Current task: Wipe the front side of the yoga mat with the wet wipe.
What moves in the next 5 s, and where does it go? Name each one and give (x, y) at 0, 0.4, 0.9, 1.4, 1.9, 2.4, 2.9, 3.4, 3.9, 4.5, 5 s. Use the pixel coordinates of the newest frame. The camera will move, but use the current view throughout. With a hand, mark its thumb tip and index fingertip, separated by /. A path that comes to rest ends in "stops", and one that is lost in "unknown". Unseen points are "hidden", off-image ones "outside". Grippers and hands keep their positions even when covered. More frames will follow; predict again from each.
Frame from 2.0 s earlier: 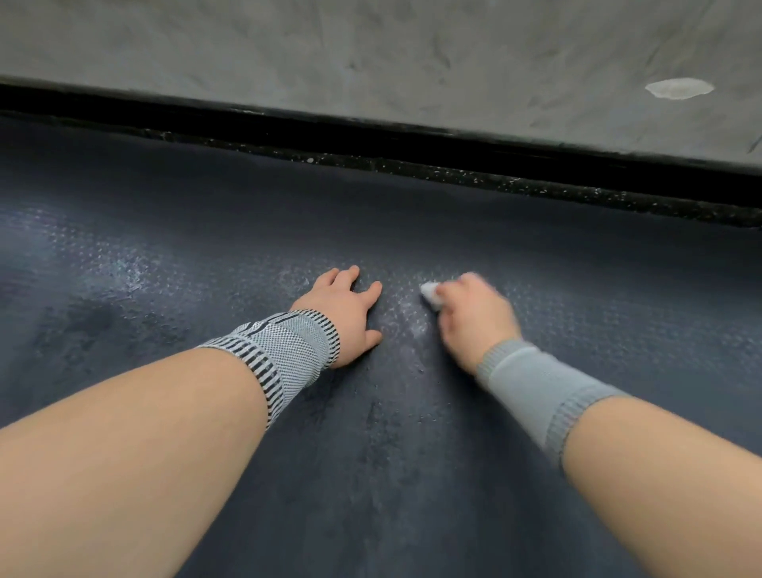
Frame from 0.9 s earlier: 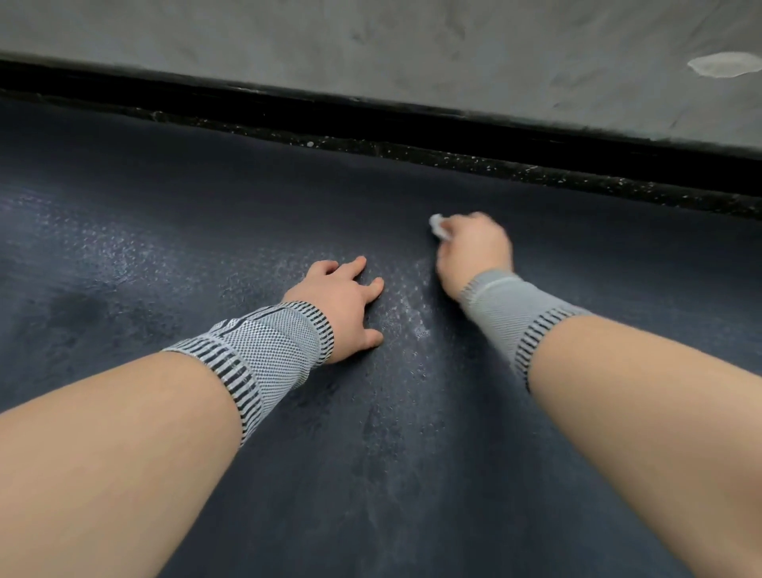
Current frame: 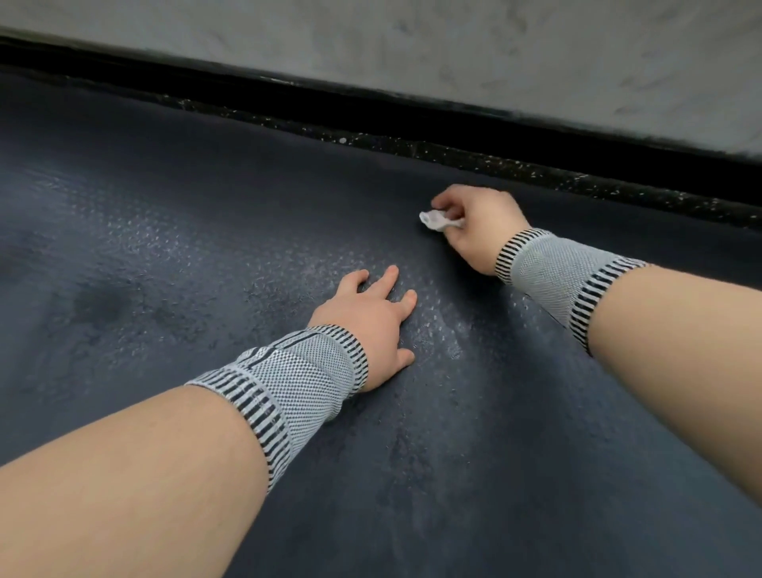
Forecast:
crumpled white wet wipe: (437, 220) (440, 209) (435, 281) (470, 273) (500, 278) (487, 307) (508, 309) (469, 355) (402, 437) (469, 433) (434, 483)
left hand: (417, 348)/(416, 285) (415, 349)/(416, 286) (414, 349)/(415, 286) (413, 347)/(413, 282) (414, 346)/(413, 281) (414, 348)/(408, 283) (378, 390)/(373, 335) (382, 460)/(382, 379) (366, 495)/(370, 404) (334, 529)/(353, 427) outside/(337, 509)
right hand: (446, 216)/(435, 200) (460, 208)/(442, 196) (453, 269)/(425, 261) (491, 266)/(465, 253) (523, 281)/(499, 262) (500, 305)/(498, 303) (524, 315)/(517, 293) (486, 365)/(478, 346) (419, 440)/(399, 414) (491, 444)/(481, 421) (446, 507)/(434, 468)

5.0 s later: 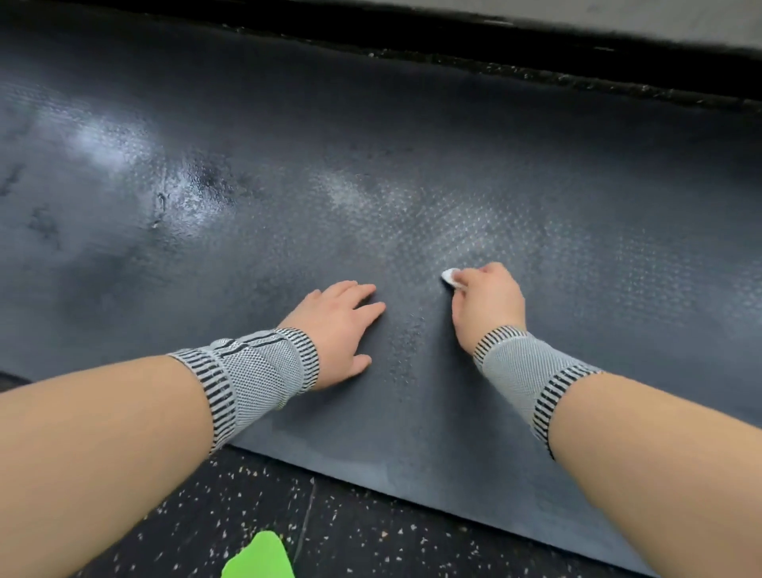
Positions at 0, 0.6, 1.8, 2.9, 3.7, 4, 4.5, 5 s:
crumpled white wet wipe: (451, 278) (391, 356) (395, 350) (404, 496) (336, 458) (433, 312) (453, 312) (458, 282)
left hand: (374, 355)/(383, 297) (376, 384)/(382, 315) (346, 440)/(354, 353) (319, 462)/(336, 373) (317, 436)/(327, 345) (329, 418)/(335, 332) (336, 400)/(343, 322) (338, 378)/(346, 316)
right hand: (460, 286)/(450, 273) (407, 352)/(387, 338) (406, 353)/(394, 340) (420, 499)/(411, 487) (338, 450)/(354, 446) (438, 308)/(445, 308) (456, 312)/(462, 312) (463, 283)/(468, 281)

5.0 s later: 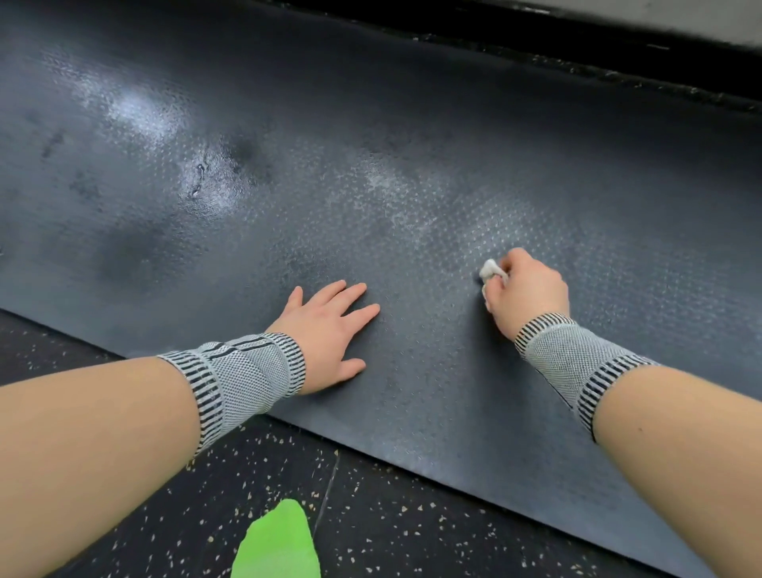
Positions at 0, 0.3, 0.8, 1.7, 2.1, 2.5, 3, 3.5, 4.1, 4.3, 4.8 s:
crumpled white wet wipe: (491, 272) (400, 318) (430, 265) (472, 209) (483, 189) (494, 179) (468, 171) (430, 185) (503, 124) (438, 149) (493, 109)
left hand: (367, 357)/(377, 297) (370, 331)/(382, 277) (375, 297)/(386, 254) (408, 217)/(402, 167) (410, 217)/(404, 166) (409, 218)/(403, 167) (409, 224)/(402, 171) (413, 206)/(409, 137) stops
right hand: (496, 272)/(501, 272) (406, 314)/(407, 307) (438, 263)/(440, 259) (478, 201)/(483, 203) (489, 193)/(491, 190) (506, 179)/(504, 177) (479, 173)/(474, 169) (440, 184)/(433, 182) (515, 121)/(515, 119) (448, 145)/(441, 142) (501, 105)/(503, 107)

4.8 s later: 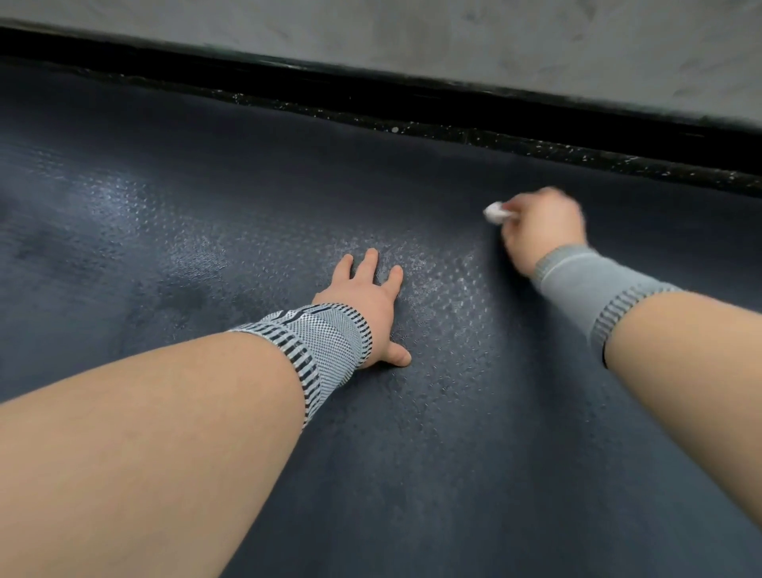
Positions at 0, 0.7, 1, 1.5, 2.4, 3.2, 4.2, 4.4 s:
crumpled white wet wipe: (497, 213) (457, 173) (444, 148) (415, 153) (400, 209) (425, 241) (379, 244) (474, 274)
left hand: (410, 359)/(398, 260) (409, 358)/(398, 261) (408, 357)/(398, 261) (405, 357)/(398, 263) (408, 357)/(399, 262) (410, 357)/(398, 259) (341, 374)/(350, 274) (340, 371)/(348, 273)
right hand: (507, 212)/(509, 208) (468, 172)/(474, 174) (448, 145)/(458, 153) (421, 151)/(429, 154) (413, 206)/(408, 200) (433, 242)/(432, 235) (387, 242)/(388, 235) (490, 275)/(485, 267)

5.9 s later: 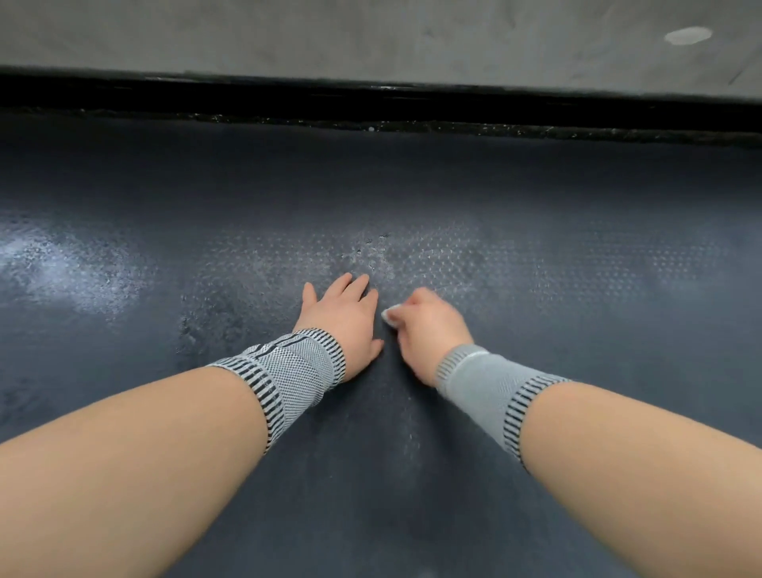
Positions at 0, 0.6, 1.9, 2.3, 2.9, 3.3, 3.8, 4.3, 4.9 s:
crumpled white wet wipe: (389, 316) (437, 343) (406, 425) (412, 438) (501, 452) (498, 501) (493, 559) outside outside
left hand: (385, 337)/(373, 281) (359, 376)/(369, 308) (382, 414)/(388, 351) (390, 462)/(397, 384) (368, 544)/(381, 439) (362, 569)/(381, 455) outside/(385, 475) outside/(386, 483) outside/(351, 463)
right hand: (397, 318)/(387, 312) (449, 338)/(436, 328) (413, 422)/(406, 406) (435, 435)/(420, 409) (511, 457)/(505, 440) (517, 507)/(503, 482) (502, 567)/(497, 546) outside/(468, 577) outside/(364, 576)

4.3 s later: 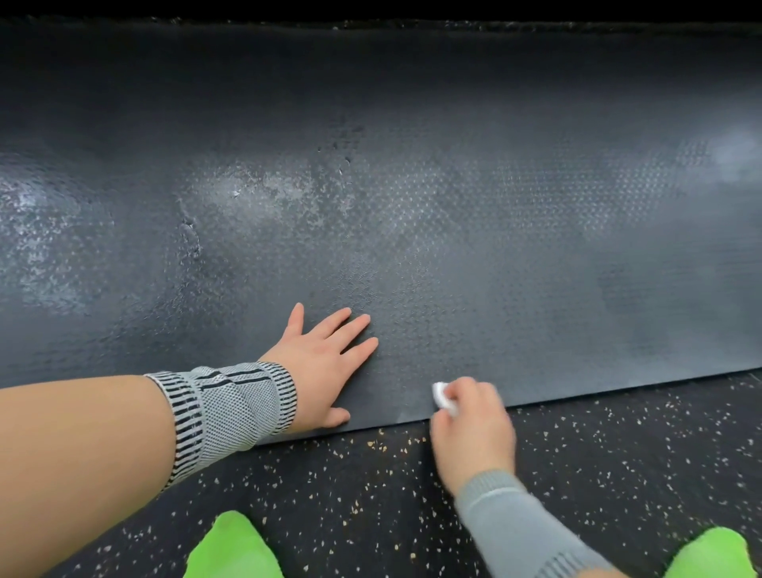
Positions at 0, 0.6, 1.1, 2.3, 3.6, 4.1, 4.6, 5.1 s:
crumpled white wet wipe: (443, 397) (361, 406) (334, 405) (324, 354) (385, 275) (349, 279) (316, 285) (305, 279)
left hand: (352, 410)/(376, 330) (326, 406)/(345, 318) (295, 391)/(304, 301) (284, 365)/(285, 288) (274, 339)/(284, 294) (273, 326)/(283, 290) (277, 294)/(281, 267) (285, 246)/(286, 209)
right hand: (448, 397)/(445, 387) (365, 401)/(363, 392) (345, 399)/(345, 393) (336, 353)/(328, 344) (393, 277)/(393, 273) (357, 281)/(351, 275) (327, 281)/(324, 279) (308, 274)/(308, 272)

